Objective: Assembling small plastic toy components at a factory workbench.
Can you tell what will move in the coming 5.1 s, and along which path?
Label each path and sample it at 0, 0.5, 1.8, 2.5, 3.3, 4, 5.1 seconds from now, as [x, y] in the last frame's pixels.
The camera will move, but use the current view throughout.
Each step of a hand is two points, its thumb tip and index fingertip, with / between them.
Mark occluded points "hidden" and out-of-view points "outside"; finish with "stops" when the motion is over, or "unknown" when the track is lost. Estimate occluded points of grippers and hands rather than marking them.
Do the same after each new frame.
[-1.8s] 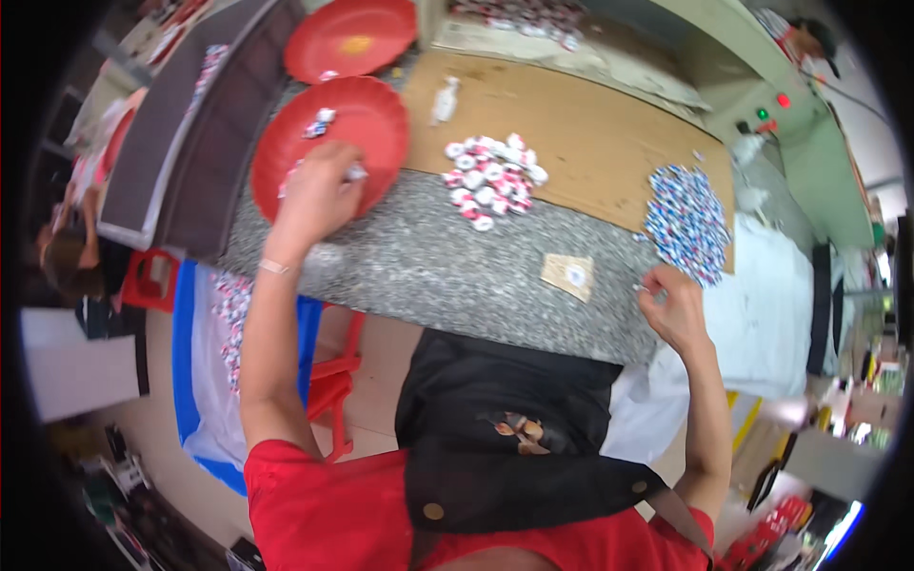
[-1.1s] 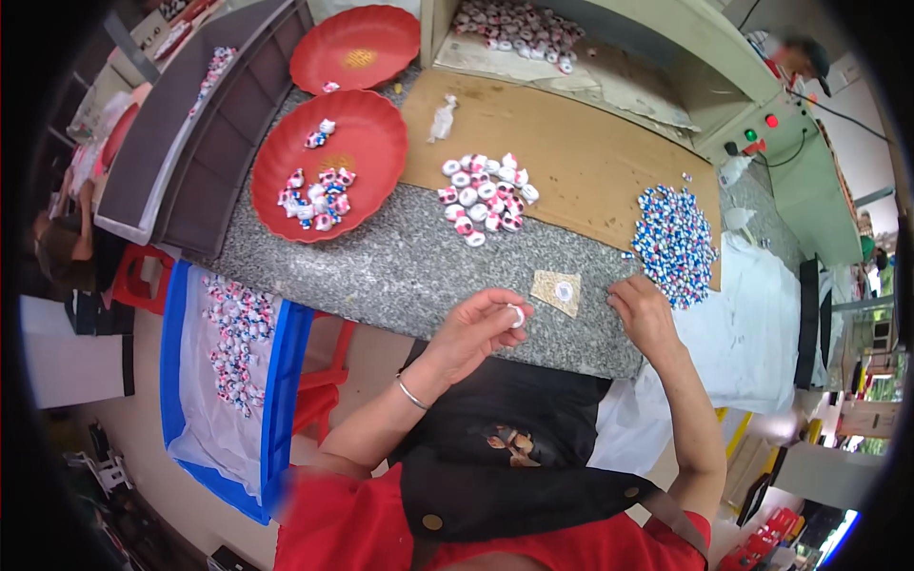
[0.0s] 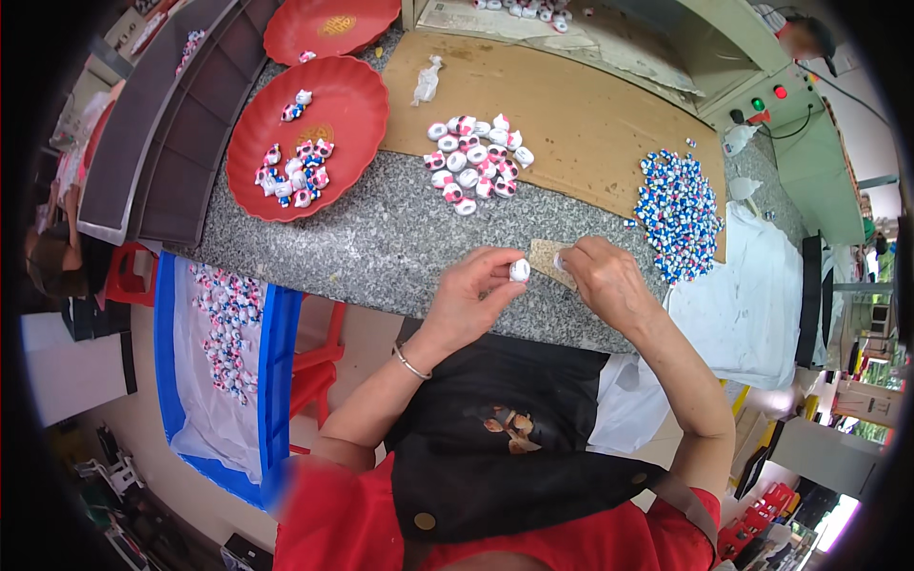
white and pink toy head: [520, 270] [550, 284] [298, 181] hidden hidden hidden hidden
small blue toy body: [578, 272] [565, 281] [305, 167] hidden hidden hidden hidden
white and pink toy head: [453, 193] [453, 193] [453, 193] [438, 199] [515, 273] [552, 308] [304, 176]
small blue toy body: hidden hidden [630, 232] [605, 275] [586, 291] [565, 309] [314, 168]
left hand: [519, 288]/[523, 257] [545, 298]/[558, 272] [313, 183]/[309, 159] [445, 214]/[441, 195] [514, 291]/[517, 259] [544, 308]/[564, 293] [316, 191]/[313, 167]
right hand: [574, 269]/[570, 262] [571, 288]/[566, 279] [633, 239]/[632, 226] [612, 282]/[608, 269] [574, 267]/[570, 258] [569, 313]/[567, 297] [642, 252]/[641, 241]

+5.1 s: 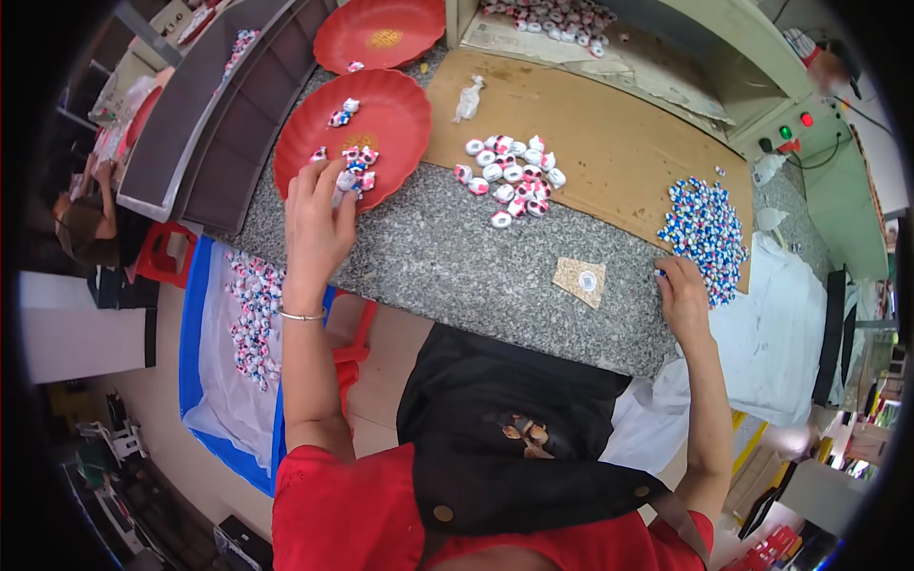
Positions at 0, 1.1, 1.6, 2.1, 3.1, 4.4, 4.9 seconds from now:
white and pink toy head: [501, 220] [527, 286] [530, 284] [512, 287] [569, 314] [338, 185] hidden
small blue toy body: [658, 273] [630, 290] [634, 293] [586, 276] [583, 312] [348, 179] hidden
white and pink toy head: [516, 207] [516, 207] [516, 207] [516, 207] [516, 207] [516, 207] [501, 189]
left hand: [354, 196]/[353, 174] [511, 285]/[531, 267] [512, 286]/[528, 269] [509, 297]/[519, 272] [560, 324]/[574, 299] [331, 196]/[334, 168] [508, 218]/[514, 203]
right hand: [663, 277]/[662, 266] [635, 299]/[634, 289] [639, 301]/[637, 290] [595, 285]/[595, 279] [585, 318]/[582, 308] [653, 284]/[652, 271] [635, 303]/[634, 293]

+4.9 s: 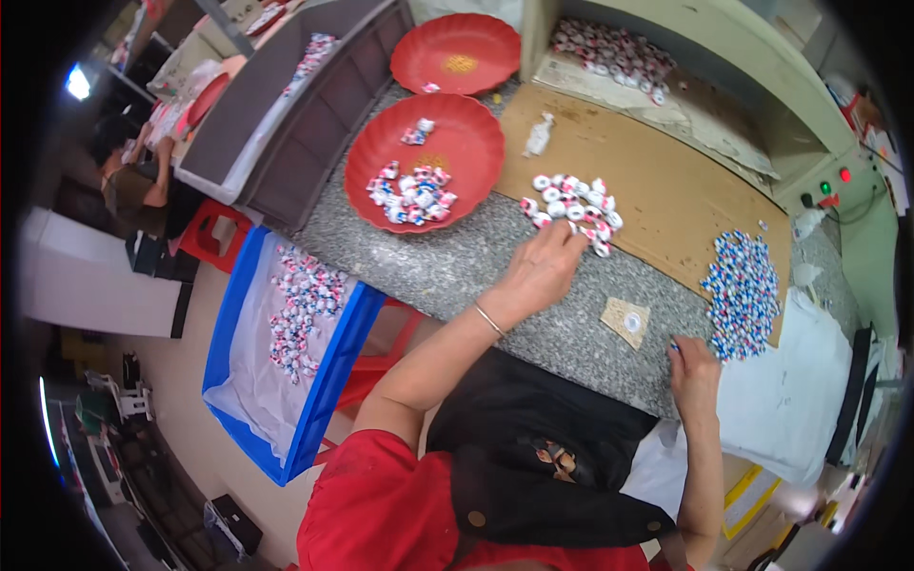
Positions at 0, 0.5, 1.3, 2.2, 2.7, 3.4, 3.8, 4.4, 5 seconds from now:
white and pink toy head: [574, 230] [574, 277] [573, 334] [601, 330] [621, 353] [607, 326] [421, 197] hidden hidden
small blue toy body: [674, 345] [679, 344] [659, 338] [644, 324] [636, 354] [613, 314] [429, 188] hidden hidden
white and pink toy head: hidden [595, 257] [595, 257] [595, 257] [595, 257] [595, 257] [595, 257] [592, 260] [556, 317]
small blue toy body: hidden hidden hidden hidden hidden hidden [705, 290] [670, 345] [666, 347]
left hand: [576, 258]/[584, 244] [571, 289]/[582, 264] [567, 342]/[581, 319] [597, 344]/[605, 318] [613, 359]/[631, 341] [597, 314]/[615, 307] [426, 196]/[425, 175] [593, 269]/[592, 250] [551, 327]/[560, 304]
right hand: [678, 354]/[679, 345] [680, 352]/[683, 342] [663, 346]/[664, 337] [648, 331]/[649, 322] [637, 360]/[636, 349] [686, 332]/[687, 315] [711, 297]/[713, 288] [671, 347]/[673, 336] [666, 355]/[669, 346]

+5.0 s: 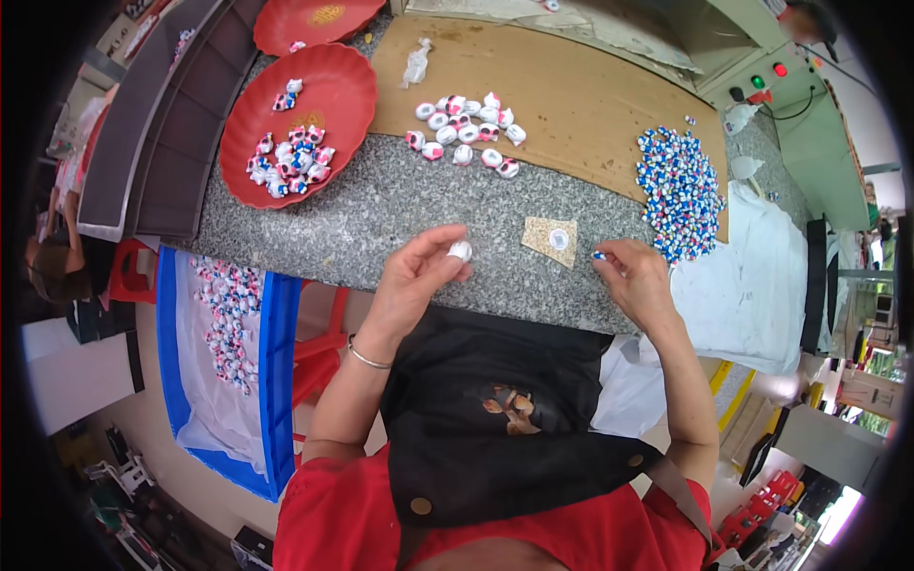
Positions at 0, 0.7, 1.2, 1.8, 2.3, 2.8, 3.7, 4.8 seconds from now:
white and pink toy head: [460, 253] [506, 264] [539, 267] [532, 286] [265, 166] [271, 174] hidden hidden
small blue toy body: [598, 256] [560, 240] [555, 262] [544, 287] [271, 149] [278, 164] hidden hidden
pile of small blue toy bodies: [678, 193] [678, 193] [678, 193] [678, 193] [678, 189] [659, 188] stops
white and pink toy head: [507, 168] [507, 168] [507, 168] [507, 168] [507, 168] [507, 168] [499, 193] [491, 270]
left hand: [460, 264]/[464, 236] [507, 281]/[509, 250] [533, 281]/[539, 254] [530, 285]/[547, 276] [270, 165]/[266, 145] [282, 175]/[274, 158] [497, 206]/[511, 182] [488, 281]/[495, 248]
right hand: [600, 264]/[601, 254] [567, 247]/[567, 239] [559, 269]/[552, 258] [545, 300]/[543, 281] [670, 228]/[689, 211] [641, 208]/[651, 188] [607, 263]/[605, 250] [566, 245]/[565, 237]

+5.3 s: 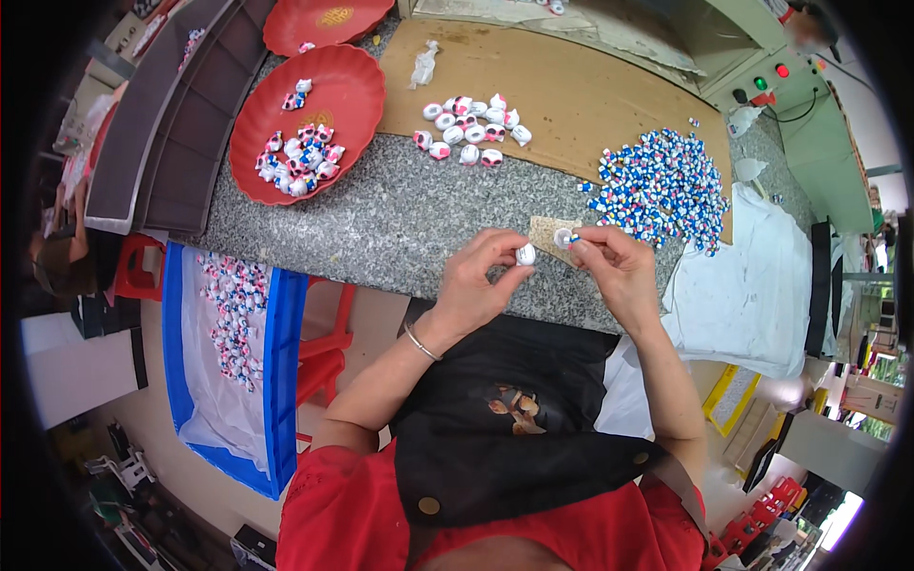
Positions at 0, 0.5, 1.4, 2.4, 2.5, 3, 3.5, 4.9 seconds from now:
white and pink toy head: [526, 256] [545, 290] hidden hidden hidden hidden hidden hidden
small blue toy body: [574, 238] [557, 287] hidden hidden hidden hidden hidden hidden
white and pink toy head: [470, 154] [470, 154] [470, 154] [490, 242] [495, 256] [512, 260] [541, 267] hidden
small blue toy body: hidden hidden [632, 269] [575, 243] [569, 238] [563, 249] [555, 262] hidden
left hand: [529, 271]/[527, 242] [540, 290]/[557, 279] [322, 171]/[322, 147] [493, 259]/[503, 228] [494, 275]/[505, 244] [514, 278]/[517, 250] [536, 281]/[543, 255] [394, 159]/[390, 146]
right hand: [574, 248]/[571, 237] [561, 294]/[554, 283] [634, 275]/[627, 262] [584, 249]/[583, 242] [577, 243]/[574, 235] [573, 246]/[571, 238] [563, 267]/[555, 259] [644, 253]/[645, 240]

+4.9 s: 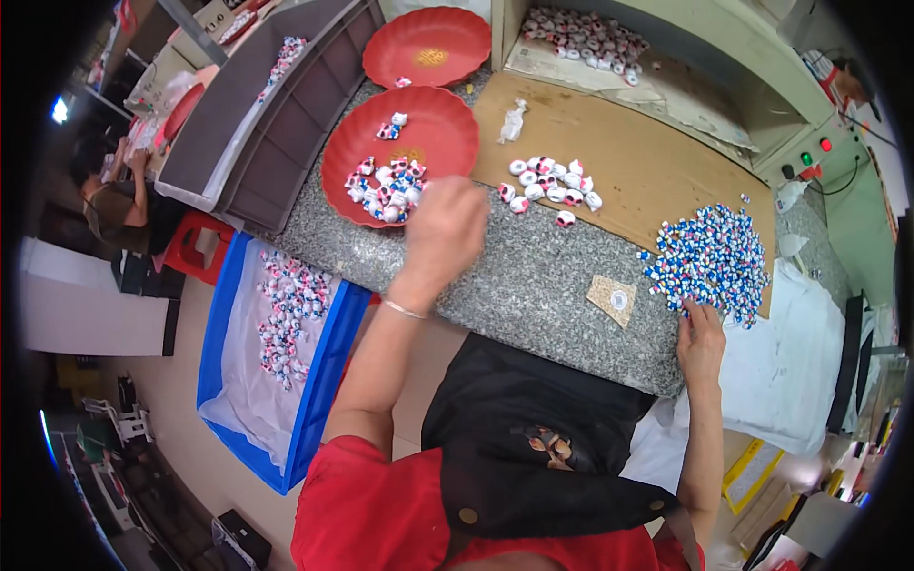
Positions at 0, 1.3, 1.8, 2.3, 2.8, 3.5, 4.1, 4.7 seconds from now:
white and pink toy head: [520, 204] [561, 307] [577, 308] [591, 310] [598, 336] [552, 297] hidden hidden
small blue toy body: hidden [621, 300] [616, 305] [611, 311] [608, 337] [563, 301] hidden hidden
left hand: [479, 203]/[478, 190] [554, 319]/[564, 298] [573, 328]/[581, 297] [586, 324]/[595, 297] [590, 334]/[607, 332] [552, 306]/[565, 295] [413, 198]/[397, 173] [634, 360]/[645, 348]
right hand: [688, 320]/[689, 307] [626, 305]/[625, 297] [622, 306]/[622, 299] [619, 315]/[613, 308] [608, 343]/[605, 331] [639, 334]/[646, 318] [675, 328]/[680, 316] [639, 355]/[642, 343]

